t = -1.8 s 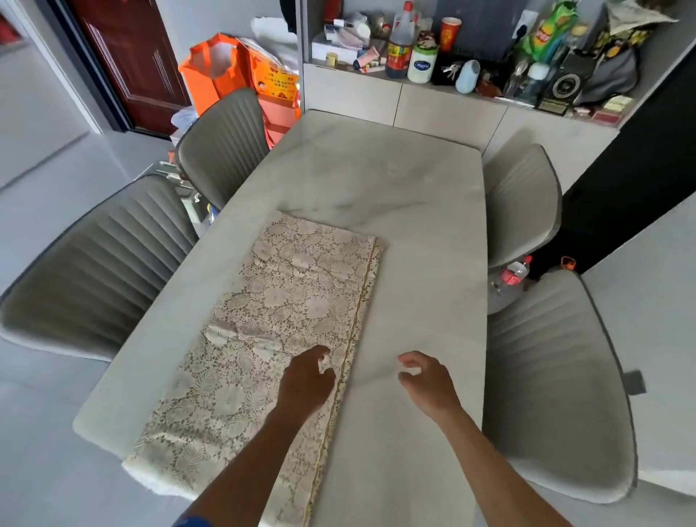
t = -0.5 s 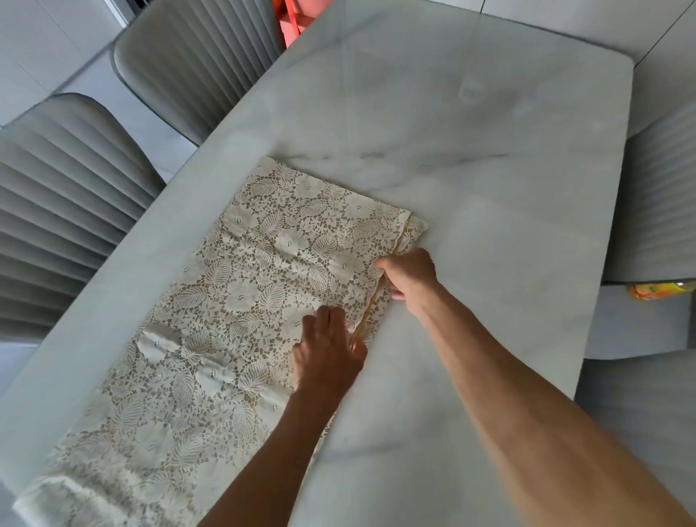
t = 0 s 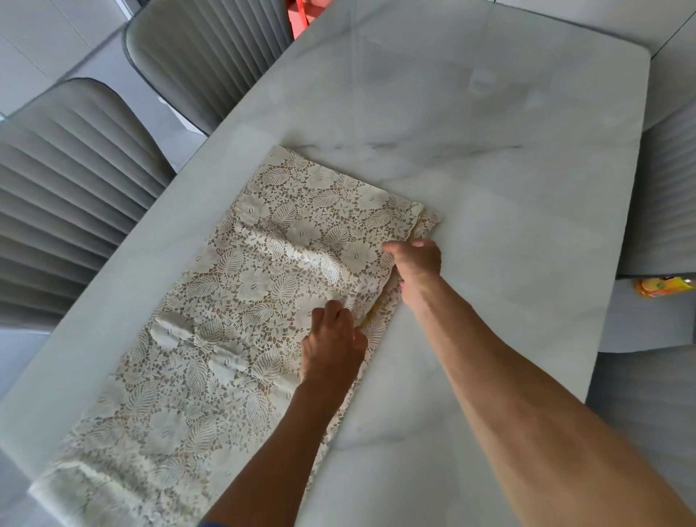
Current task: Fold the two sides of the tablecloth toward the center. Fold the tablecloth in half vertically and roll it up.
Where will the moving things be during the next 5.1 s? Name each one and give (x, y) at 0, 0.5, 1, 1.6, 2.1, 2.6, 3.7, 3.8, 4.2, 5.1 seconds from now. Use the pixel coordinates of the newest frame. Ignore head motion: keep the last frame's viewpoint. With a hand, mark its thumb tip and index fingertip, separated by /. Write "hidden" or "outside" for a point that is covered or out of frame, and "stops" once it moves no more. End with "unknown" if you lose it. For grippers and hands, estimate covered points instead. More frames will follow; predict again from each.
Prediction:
cream lace tablecloth: (245, 331) (245, 329) (247, 333) (243, 366) (173, 449) (162, 455) (210, 380) (212, 375) (222, 367) (210, 371)
left hand: (354, 326)/(344, 323) (369, 351)/(359, 336) (373, 360)/(371, 322) (207, 455)/(212, 405) outside (45, 516)/outside (67, 416)/(59, 428) (61, 410)/(57, 427) (69, 439)/(44, 459) (47, 461)/(42, 471)
right hand: (380, 247)/(395, 249) (397, 252)/(413, 244) (404, 270)/(405, 255) (287, 477)/(286, 426) outside outside outside outside outside/(292, 523) outside/(289, 526)

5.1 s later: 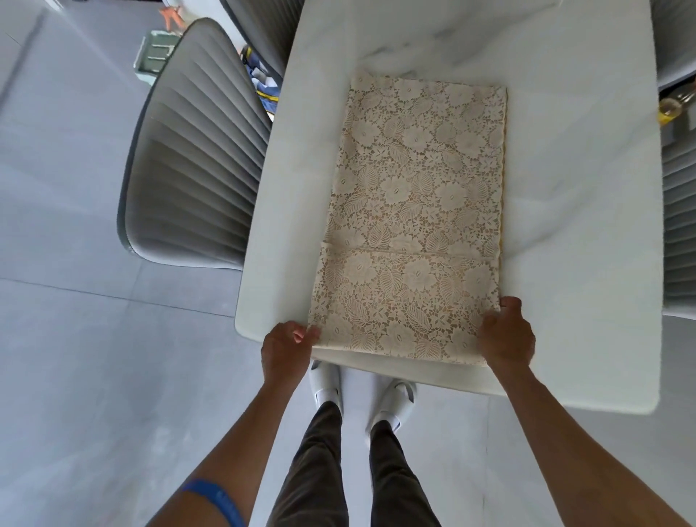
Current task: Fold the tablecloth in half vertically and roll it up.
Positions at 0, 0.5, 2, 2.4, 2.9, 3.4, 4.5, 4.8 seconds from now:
cream lace tablecloth: (413, 223) (416, 221) (417, 225) (421, 225) (438, 245) (427, 237) (433, 233) (426, 270)
left hand: (315, 324)/(309, 336) (364, 293)/(361, 263) (341, 361)/(360, 320) (346, 349)/(348, 333) (353, 265)/(360, 262) (340, 258)/(336, 244) (348, 299)/(362, 279) (351, 330)/(357, 327)
right hand: (495, 315)/(500, 308) (456, 303)/(473, 276) (469, 374)/(454, 334) (471, 369)/(462, 356) (504, 286)/(508, 295) (493, 256)/(488, 240) (470, 338)/(471, 303) (485, 359)/(481, 330)

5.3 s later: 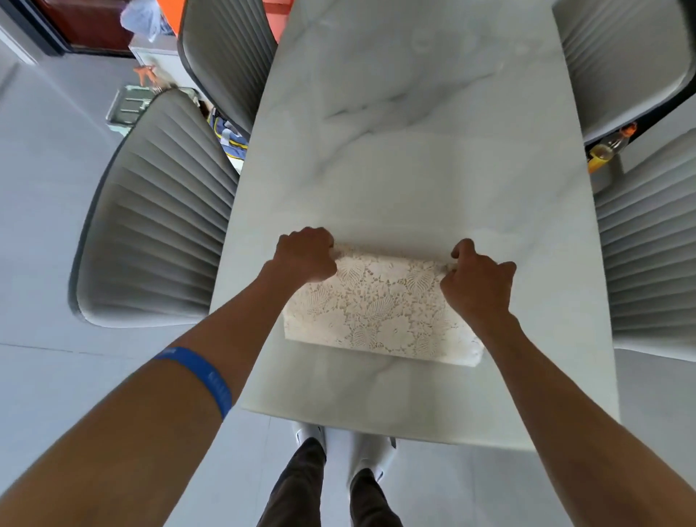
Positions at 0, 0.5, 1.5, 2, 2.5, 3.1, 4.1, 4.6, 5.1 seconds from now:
cream lace tablecloth: (383, 306) (387, 297) (376, 248) (361, 297) (359, 294) (352, 318) (350, 299) stops
left hand: (322, 263)/(327, 258) (318, 291)/(304, 258) (368, 342)/(393, 331) (317, 364)/(330, 348) (314, 360)/(324, 344) (321, 401)/(329, 371) (312, 325)/(310, 313) (323, 328)/(334, 310) (339, 322)/(337, 303)
right hand: (456, 272)/(457, 258) (388, 325)/(393, 295) (441, 276)/(433, 271) (388, 378)/(387, 355) (407, 400)/(391, 360) (396, 372)/(398, 366) (377, 335)/(375, 308) (377, 249)/(382, 250) (371, 278)/(369, 266)

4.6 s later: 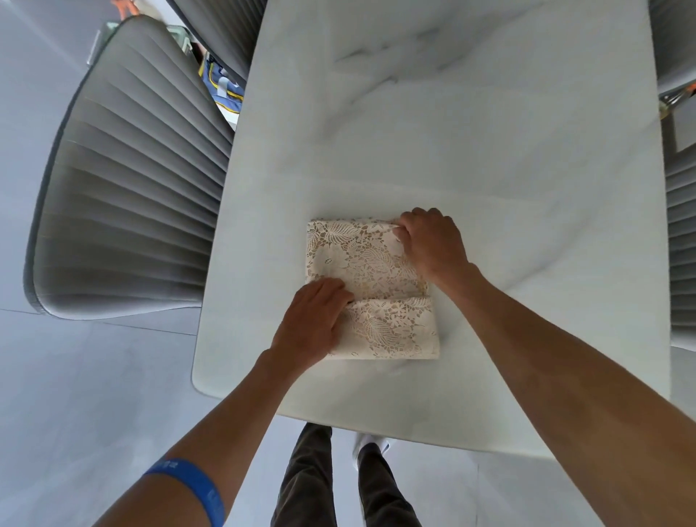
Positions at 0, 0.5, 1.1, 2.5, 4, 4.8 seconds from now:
cream lace tablecloth: (370, 288) (369, 288) (365, 283) (361, 250) (372, 281) (358, 266)
left hand: (333, 318)/(346, 298) (351, 313)/(349, 289) (344, 291)/(344, 279) (311, 246)/(307, 262) (359, 302)/(334, 284) (349, 283)/(339, 246)
right hand: (399, 227)/(404, 227) (390, 263)/(388, 247) (400, 350)/(392, 300) (369, 229)/(381, 215) (372, 300)/(409, 274) (372, 277)/(383, 217)

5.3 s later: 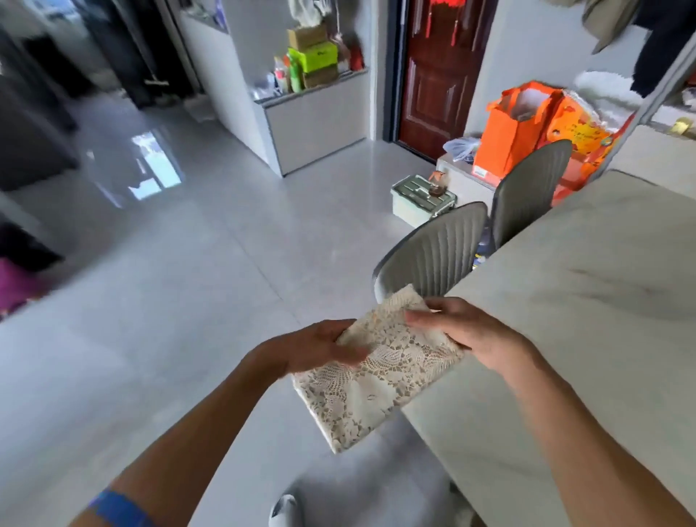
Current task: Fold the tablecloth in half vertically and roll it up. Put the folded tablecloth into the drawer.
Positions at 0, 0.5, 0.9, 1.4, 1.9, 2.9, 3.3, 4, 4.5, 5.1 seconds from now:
cream lace tablecloth: (375, 367) outside outside outside outside outside outside outside outside outside
left hand: (362, 353)/(364, 347) outside outside outside outside outside outside outside outside outside
right hand: (390, 316)/(396, 320) (29, 364)/(27, 376) outside outside outside outside outside outside outside outside

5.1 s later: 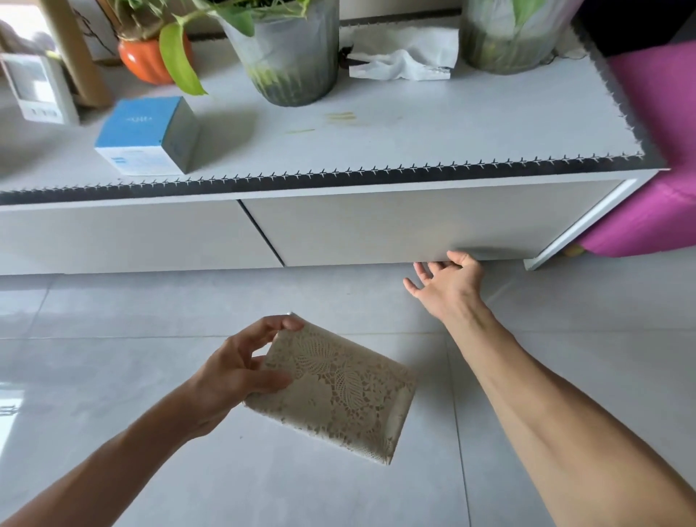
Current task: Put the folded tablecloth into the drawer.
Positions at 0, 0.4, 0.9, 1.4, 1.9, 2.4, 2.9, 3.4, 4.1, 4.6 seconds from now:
cream lace tablecloth: (334, 386) (352, 400) (348, 419) (341, 357) (384, 283) (411, 286) (413, 299) (408, 301) (417, 276) hidden
light gray cabinet drawer: (415, 226) (415, 226) (419, 232) (456, 295) (433, 376) (433, 376) (433, 376) (433, 376) (437, 340) (424, 237)
left hand: (292, 384)/(299, 333) (298, 384)/(310, 329) (290, 406)/(302, 349) (247, 330)/(267, 250) (302, 284)/(295, 206) (351, 303)/(357, 237) (359, 290)/(347, 259) (347, 315)/(385, 278) (348, 371)/(394, 328) (309, 274)/(354, 240)
right hand: (446, 255)/(431, 246) (439, 256)/(424, 251) (449, 266)/(442, 273) (509, 222)/(495, 237) (528, 240)/(479, 301) (472, 305)/(470, 278) (460, 286)/(485, 261) (439, 321)/(417, 270) (462, 367)/(433, 325) (491, 272)/(452, 233)

